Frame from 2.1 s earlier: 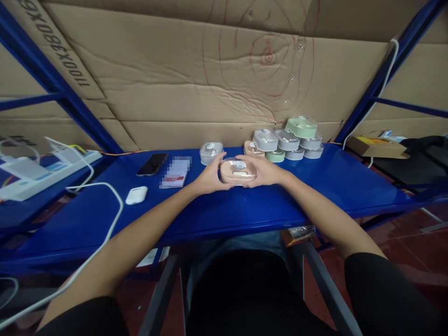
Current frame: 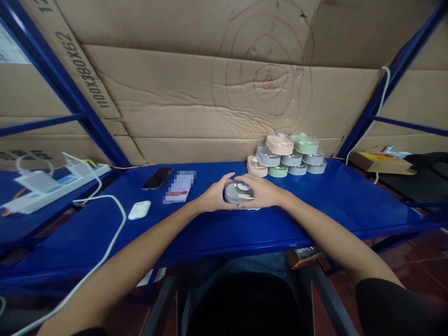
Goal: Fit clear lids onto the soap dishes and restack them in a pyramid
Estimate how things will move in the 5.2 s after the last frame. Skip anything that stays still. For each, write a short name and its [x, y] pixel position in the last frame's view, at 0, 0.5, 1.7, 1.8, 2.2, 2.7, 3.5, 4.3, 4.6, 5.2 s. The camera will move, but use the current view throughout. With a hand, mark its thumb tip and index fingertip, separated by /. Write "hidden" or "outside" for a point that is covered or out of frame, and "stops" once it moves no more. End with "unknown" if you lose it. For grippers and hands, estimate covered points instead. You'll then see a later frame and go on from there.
gray soap dish body: [239, 194] [244, 194] [241, 182] [245, 188] [245, 195] [245, 198] [245, 198] [245, 198] [244, 198] [236, 192]
clear lid with sticker: [239, 189] [260, 171] [267, 160] [269, 158] [263, 164] [250, 182] [245, 194] [245, 194] [245, 193] [236, 187]
left hand: [238, 209]/[236, 173] [239, 205]/[246, 196] [235, 193]/[236, 188] [239, 199]/[240, 192] [240, 206]/[242, 186] [241, 213]/[241, 177] [245, 214]/[240, 174] [244, 214]/[243, 186] [244, 213]/[244, 185] [233, 205]/[235, 178]
right hand: [238, 208]/[232, 180] [255, 185]/[254, 164] [258, 170]/[263, 149] [263, 166]/[268, 143] [255, 174]/[259, 153] [246, 194]/[244, 169] [244, 212]/[235, 186] [242, 212]/[234, 188] [243, 211]/[234, 185] [243, 208]/[236, 180]

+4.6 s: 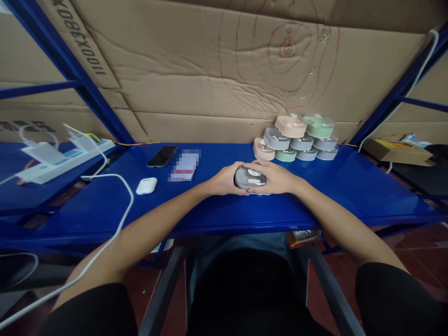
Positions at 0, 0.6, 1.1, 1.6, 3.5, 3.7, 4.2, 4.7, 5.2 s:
peach soap dish with clear lid: [290, 125] [290, 125] [290, 125] [290, 125] [274, 126] [267, 126] [252, 126] [242, 126] [241, 125]
gray soap dish body: [250, 180] [242, 174] [284, 120] [310, 107] [294, 113] [286, 113] [270, 113] [259, 112] [259, 112]
clear lid with sticker: [251, 175] [241, 169] [285, 115] [310, 102] [294, 106] [287, 106] [270, 105] [260, 104] [259, 104]
green soap dish body: [318, 126] [318, 126] [318, 126] [318, 126] [304, 128] [297, 129] [283, 128] [274, 128] [271, 126]
clear lid with sticker: [318, 119] [318, 119] [318, 119] hidden [305, 124] [298, 124] [286, 122] [276, 122] [272, 120]
peach soap dish with clear lid: [263, 149] [263, 149] [263, 149] [263, 149] [250, 149] [244, 149] [231, 152] [224, 150] [219, 150]
green soap dish with clear lid: [286, 156] [286, 156] [286, 156] [286, 156] [271, 155] [265, 156] [252, 157] [244, 157] [244, 156]
gray soap dish with clear lid: [307, 154] [307, 154] [307, 154] [307, 154] [292, 155] [286, 155] [274, 156] [266, 155] [264, 155]
gray soap dish with clear lid: [327, 153] [327, 153] [327, 153] [327, 153] [313, 153] [307, 153] [296, 153] [288, 153] [285, 153]
gray soap dish with clear lid: [277, 139] [277, 139] [277, 139] [277, 139] [262, 139] [256, 139] [241, 140] [231, 140] [230, 140]
gray soap dish with clear lid: [302, 142] [302, 142] [302, 142] [302, 142] [286, 142] [280, 143] [265, 143] [256, 143] [255, 143]
gray soap dish with clear lid: [326, 143] [326, 143] [326, 143] [326, 143] [312, 141] [307, 142] [295, 142] [285, 141] [284, 140]
left hand: [249, 195]/[250, 167] [238, 186]/[240, 160] [238, 171]/[233, 147] [241, 176]/[236, 154] [239, 171]/[236, 153] [238, 168]/[232, 151] [234, 162]/[219, 145] [232, 160]/[213, 144] [233, 160]/[210, 140]
right hand: [248, 193]/[240, 166] [248, 189]/[241, 161] [279, 139]/[294, 110] [303, 110]/[320, 100] [339, 125]/[313, 137] [333, 124]/[306, 137] [311, 122]/[290, 135] [301, 122]/[281, 131] [295, 113]/[304, 110]

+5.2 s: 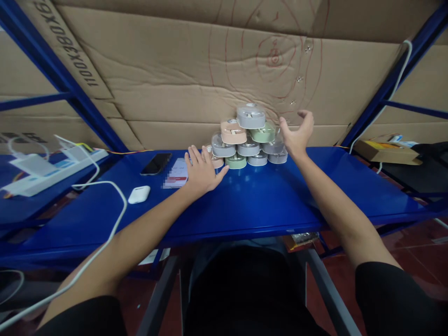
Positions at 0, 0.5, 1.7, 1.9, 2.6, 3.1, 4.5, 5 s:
gray soap dish body: [251, 118] [247, 114] [248, 186] [246, 186] [250, 181] [257, 181] [260, 173] [274, 163]
clear lid with sticker: [251, 110] [247, 108] [247, 181] [246, 182] [239, 172] [232, 168] [220, 177] [221, 177]
left hand: [227, 166]/[204, 146] [241, 179]/[226, 181] [242, 205]/[244, 169] [244, 202]/[245, 168] [238, 186]/[233, 159] [236, 180]/[230, 160] [224, 191]/[212, 173] [226, 191]/[213, 172]
right hand: [285, 119]/[294, 114] [235, 111]/[256, 99] [255, 201]/[249, 169] [253, 201]/[247, 169] [258, 194]/[251, 160] [264, 196]/[256, 169] [265, 185]/[257, 173] [276, 176]/[272, 165]

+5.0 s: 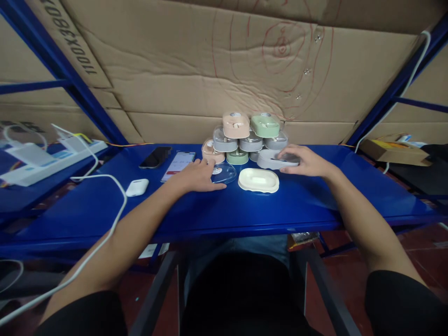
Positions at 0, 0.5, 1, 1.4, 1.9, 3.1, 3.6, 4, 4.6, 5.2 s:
gray soap dish body: [277, 161] [294, 169] [279, 160] [259, 172] [255, 179] [249, 185] [252, 186] stops
clear lid with sticker: [222, 173] [222, 174] [222, 174] [222, 173] [223, 172] [248, 179] [252, 180] stops
left hand: [226, 187]/[214, 168] [226, 188]/[213, 169] [227, 187]/[215, 171] [227, 187]/[216, 171] [228, 183]/[215, 171] [252, 193]/[242, 165] [250, 202]/[247, 168] [251, 202]/[250, 169] [251, 202]/[251, 168] [253, 199]/[252, 168]
right hand: [279, 173]/[276, 162] [297, 181]/[288, 162] [280, 174]/[274, 151] [261, 190]/[255, 160] [257, 196]/[252, 164] [263, 200]/[252, 162] [259, 202]/[248, 171] [260, 202]/[244, 172] stops

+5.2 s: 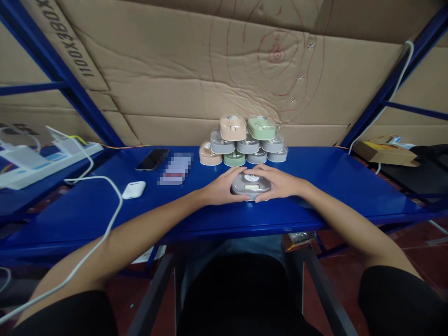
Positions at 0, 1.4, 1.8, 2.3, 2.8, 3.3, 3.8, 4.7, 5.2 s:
gray soap dish body: [251, 187] [295, 152] stops
clear lid with sticker: [251, 181] [295, 147] stops
green soap dish body: [261, 129] [261, 129] [261, 129] [259, 125] [275, 129] [247, 188] [246, 185] [248, 183] [251, 180]
clear lid with sticker: [261, 122] [261, 122] [261, 122] [259, 120] [277, 124] [246, 183] [245, 180] [232, 165] [230, 163]
left hand: [250, 200]/[249, 169] [245, 195]/[248, 184] [245, 195]/[248, 184] [245, 195]/[249, 185] [245, 187]/[245, 168] [246, 209]/[248, 164] [244, 201]/[245, 169] [239, 174]/[229, 157] [237, 171]/[227, 155]
right hand: [255, 204]/[241, 172] [302, 149]/[305, 149] [281, 142]/[293, 129] [251, 128]/[270, 118] [273, 148]/[289, 117] [256, 204]/[246, 171] [255, 202]/[247, 162] [252, 201]/[245, 184] [253, 192]/[247, 183]

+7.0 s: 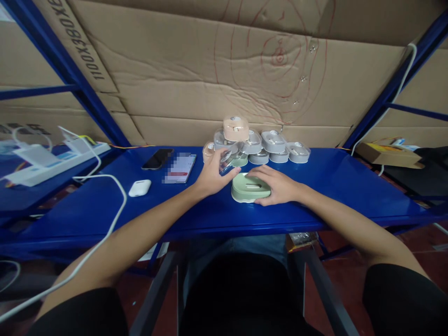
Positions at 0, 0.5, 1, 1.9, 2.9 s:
clear lid with sticker: [232, 156] [238, 168] [248, 179] stops
left hand: [238, 169]/[230, 151] [243, 179]/[237, 156] [248, 200]/[250, 172] [248, 203]/[249, 167] [246, 202]/[246, 166]
right hand: [255, 204]/[245, 178] [258, 208]/[248, 164] [258, 198]/[250, 164] [258, 202]/[249, 175] [256, 202]/[246, 172]

